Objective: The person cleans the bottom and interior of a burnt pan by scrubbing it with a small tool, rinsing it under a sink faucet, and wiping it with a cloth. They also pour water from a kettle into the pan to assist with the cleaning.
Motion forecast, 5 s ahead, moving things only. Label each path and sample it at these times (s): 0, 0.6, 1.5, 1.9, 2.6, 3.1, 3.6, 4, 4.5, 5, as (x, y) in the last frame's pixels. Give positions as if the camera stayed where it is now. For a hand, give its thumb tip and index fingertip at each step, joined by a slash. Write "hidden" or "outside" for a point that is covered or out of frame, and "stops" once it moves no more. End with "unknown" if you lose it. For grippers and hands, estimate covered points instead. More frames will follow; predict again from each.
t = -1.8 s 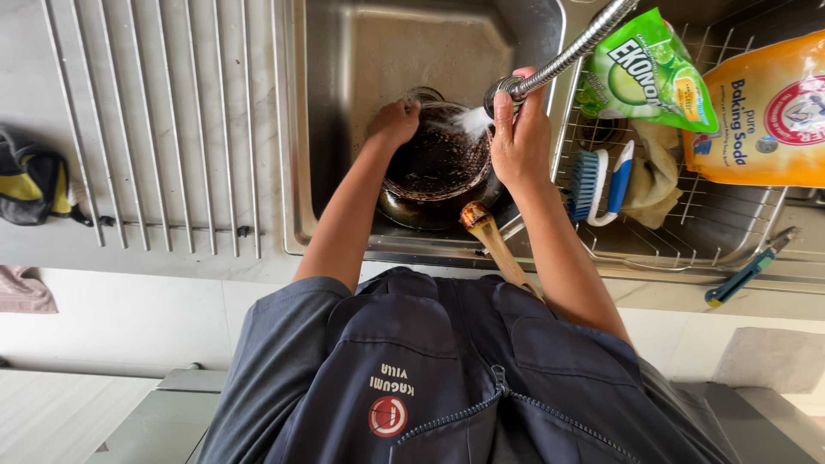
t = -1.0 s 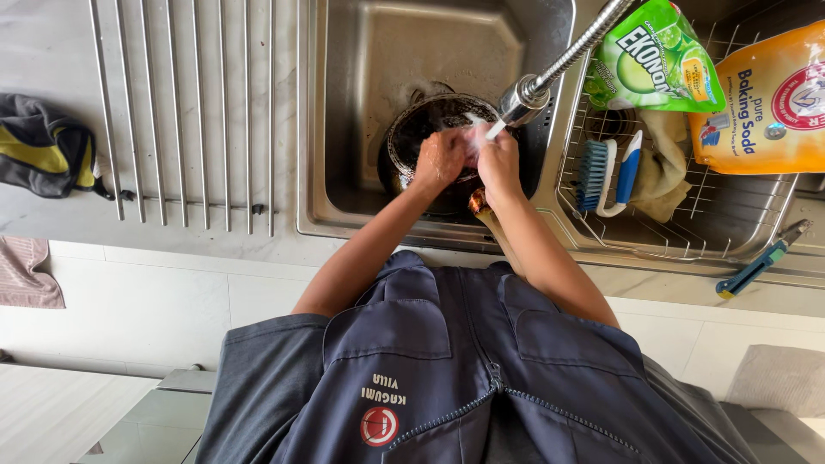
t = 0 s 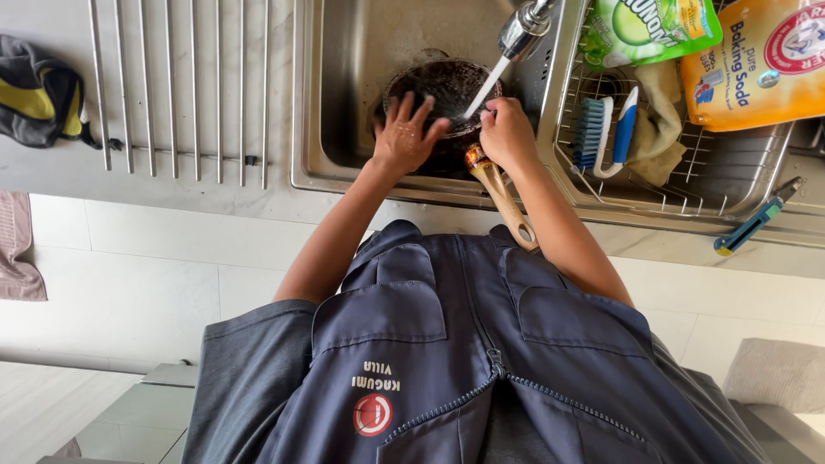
burnt pan with wooden handle: (441, 113) (445, 113) (442, 92) (444, 97) (451, 90) (455, 81) (452, 99) (445, 102) (444, 84) (449, 113)
left hand: (443, 129)/(426, 100) (433, 117)/(389, 102) (476, 106)/(490, 70) (456, 124)/(441, 93) (431, 79)/(391, 60) (490, 117)/(487, 78) (394, 47)/(385, 58) (459, 112)/(434, 85) (492, 78)/(489, 65) (407, 89)/(377, 89)
right hand: (486, 113)/(492, 107) (478, 95)/(520, 86) (462, 133)/(517, 98) (459, 151)/(517, 108) (463, 131)/(510, 116) (494, 128)/(496, 148) (475, 143)/(490, 152) (471, 151)/(489, 148) (480, 138)/(490, 158) (465, 154)/(511, 139)

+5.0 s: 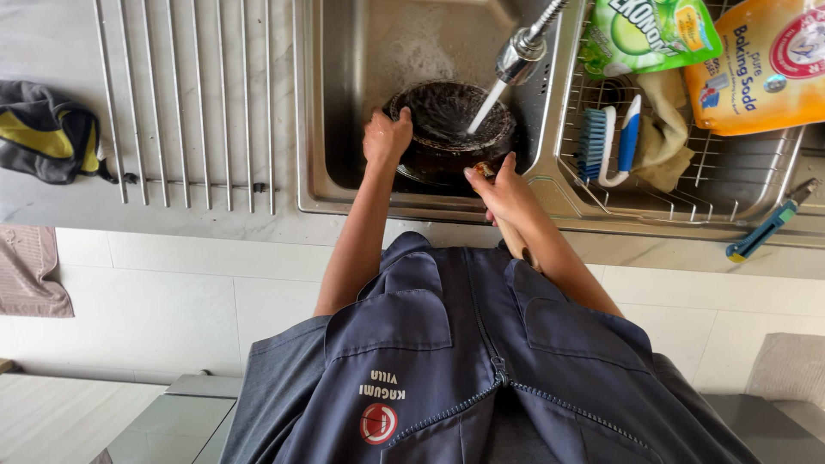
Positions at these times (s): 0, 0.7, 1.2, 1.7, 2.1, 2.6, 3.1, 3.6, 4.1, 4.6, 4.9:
burnt pan with wooden handle: (451, 131) (455, 128) (456, 126) (454, 125) (458, 116) (450, 109) (450, 109) (449, 125) (452, 109) (455, 104) (452, 101)
flexible chrome faucet sprayer: (521, 57) (503, 57) (479, 40) (478, 40) (498, 32) (529, 33) (513, 21) (510, 25) (488, 49) (509, 60) (508, 59)
left hand: (409, 108)/(380, 108) (409, 129)/(378, 129) (411, 120)/(414, 141) (419, 128)/(414, 122) (439, 91)/(412, 84) (523, 87)/(518, 60) (470, 64)/(464, 69) (427, 81)/(415, 82) (446, 138)/(412, 131) (436, 128)/(447, 140) (468, 134)/(461, 146)
right hand: (469, 173)/(514, 154) (502, 31)/(501, 30) (475, 25)/(475, 32) (465, 24)/(471, 29) (479, 22)/(499, 15) (511, 28)/(536, 10) (492, 18)/(517, 0) (492, 22)/(514, 6) (478, 37)/(489, 41) (493, 47)/(508, 48) (491, 49)/(511, 44)

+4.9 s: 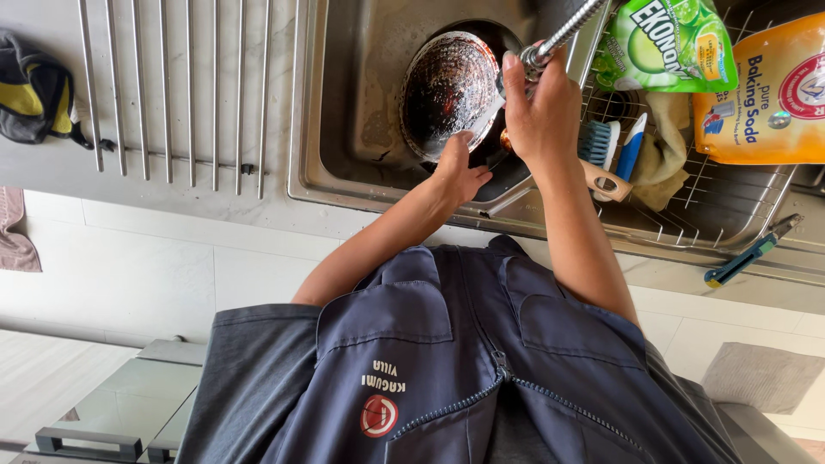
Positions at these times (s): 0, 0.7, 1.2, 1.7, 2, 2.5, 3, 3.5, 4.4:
burnt pan with wooden handle: (459, 98) (456, 100) (445, 105) (448, 107) (449, 97) (446, 109) (445, 101) stops
flexible chrome faucet sprayer: (523, 67) (547, 70) (538, 55) (509, 49) (507, 43) outside (525, 44) (528, 53) (528, 53)
left hand: (471, 132)/(462, 142) (500, 170)/(518, 106) (522, 93)/(519, 57) (414, 107)/(400, 129) (415, 83)/(411, 103) (449, 51)/(452, 34) (472, 89)/(477, 77) (473, 60)/(476, 47) (479, 77)/(498, 73)
right hand: (508, 57)/(528, 51) (527, 63)/(550, 53) (523, 45)/(549, 33) (497, 42)/(513, 38) (490, 36)/(503, 36) outside (495, 54)/(533, 30) (488, 71)/(470, 54) (484, 69)/(482, 76)

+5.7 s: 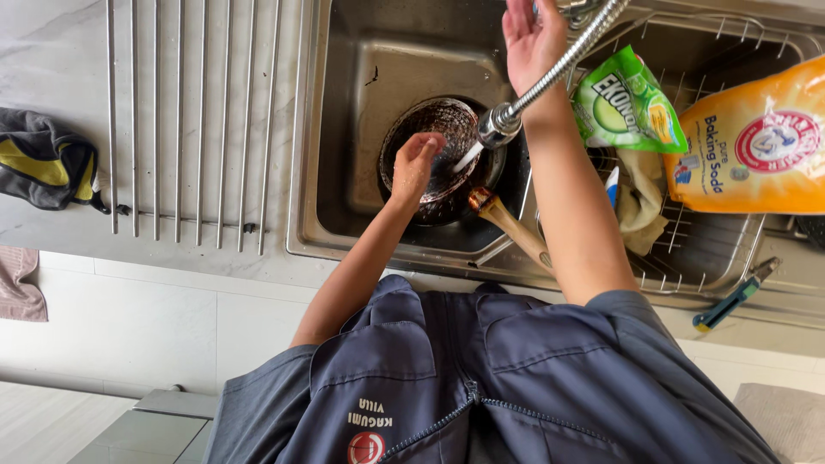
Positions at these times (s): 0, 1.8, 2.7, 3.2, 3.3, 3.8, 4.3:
pale yellow cloth: (642, 200) (642, 200) (618, 236) (545, 231) (536, 223) (457, 227) (452, 287)
left hand: (432, 138)/(443, 139) (457, 220)/(450, 208) (589, 217)/(585, 217) (568, 244)/(562, 224) (554, 247)/(548, 224) (445, 246)/(448, 222) (341, 326)/(347, 301)
right hand: outside (538, 203)/(542, 205) (702, 269)/(681, 258) (586, 271)/(578, 253) (576, 259)/(563, 246) (479, 249)/(470, 242) (506, 340)/(511, 324)

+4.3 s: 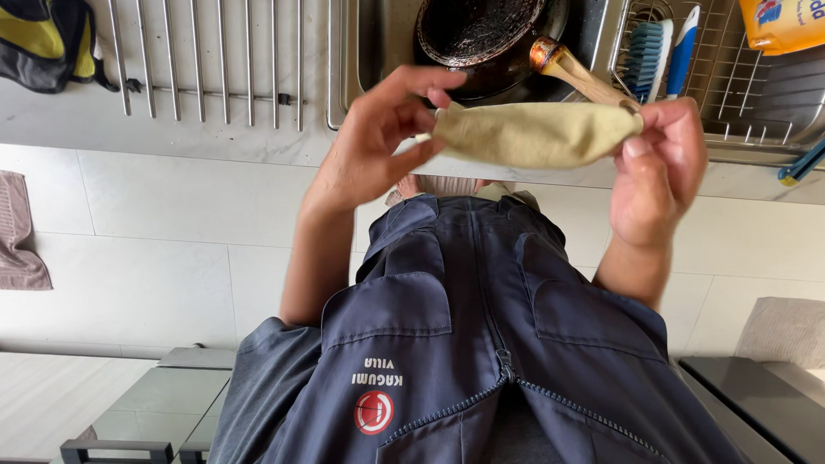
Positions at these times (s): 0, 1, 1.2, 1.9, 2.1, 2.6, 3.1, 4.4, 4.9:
burnt pan with wooden handle: (490, 39) (490, 39) (490, 39) (490, 31) (486, 32) (492, 28) (462, 48) (495, 84) (497, 86)
pale yellow cloth: (535, 134) (497, 207) (469, 181) (468, 149) (470, 147) (482, 152) (412, 150) (401, 144) (423, 159)
left hand: (434, 150)/(453, 97) (447, 203)/(461, 176) (430, 174)/(443, 151) (428, 132)/(440, 113) (427, 134)/(440, 112) (440, 134)/(440, 128) (486, 131)/(442, 87) (383, 57)/(379, 28) (382, 103)/(386, 87)
right hand: (638, 144)/(642, 127) (557, 193)/(560, 180) (522, 177)/(526, 167) (543, 83)/(569, 51) (545, 84)/(564, 58) (558, 98)/(578, 73) (516, 144)/(537, 124) (560, 154)/(576, 148) (609, 106)/(660, 88)

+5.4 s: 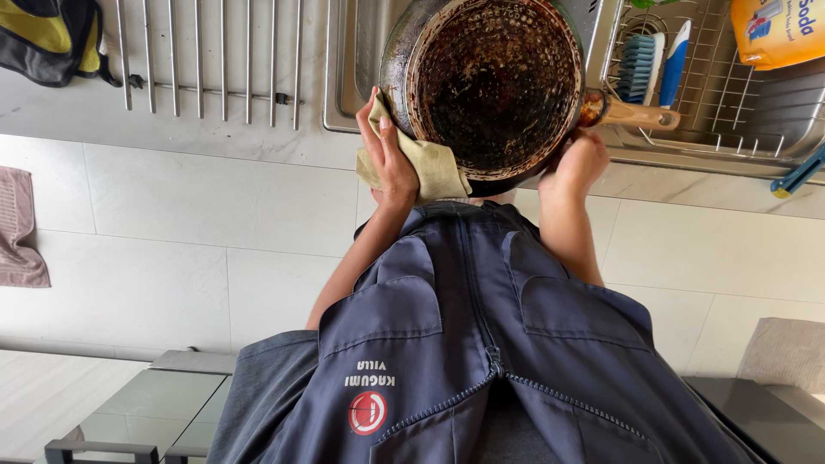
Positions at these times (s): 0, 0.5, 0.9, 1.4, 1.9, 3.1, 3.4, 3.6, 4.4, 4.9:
burnt pan with wooden handle: (490, 88) (493, 75) (510, 105) (484, 137) (473, 138) (757, 60) (733, 59) (733, 41) (533, 90) (349, 96)
pale yellow cloth: (419, 161) (420, 153) (404, 126) (450, 87) (438, 107) hidden hidden hidden (725, 92) (725, 92)
left hand: (380, 119)/(377, 92) (384, 110)/(374, 69) (425, 38)/(447, 7) (556, 39)/(553, 44) (505, 29)/(500, 36) (663, 59)/(690, 62) (662, 85)/(677, 90) (647, 92)/(655, 100) (568, 113)/(562, 126) (609, 66)/(583, 77)
right hand: (579, 135)/(597, 120) (593, 91)/(562, 68) (608, 89)/(571, 82) (585, 110)/(554, 101) (579, 98)/(549, 96) outside outside outside (714, 96)/(666, 89) (675, 127)/(627, 136)

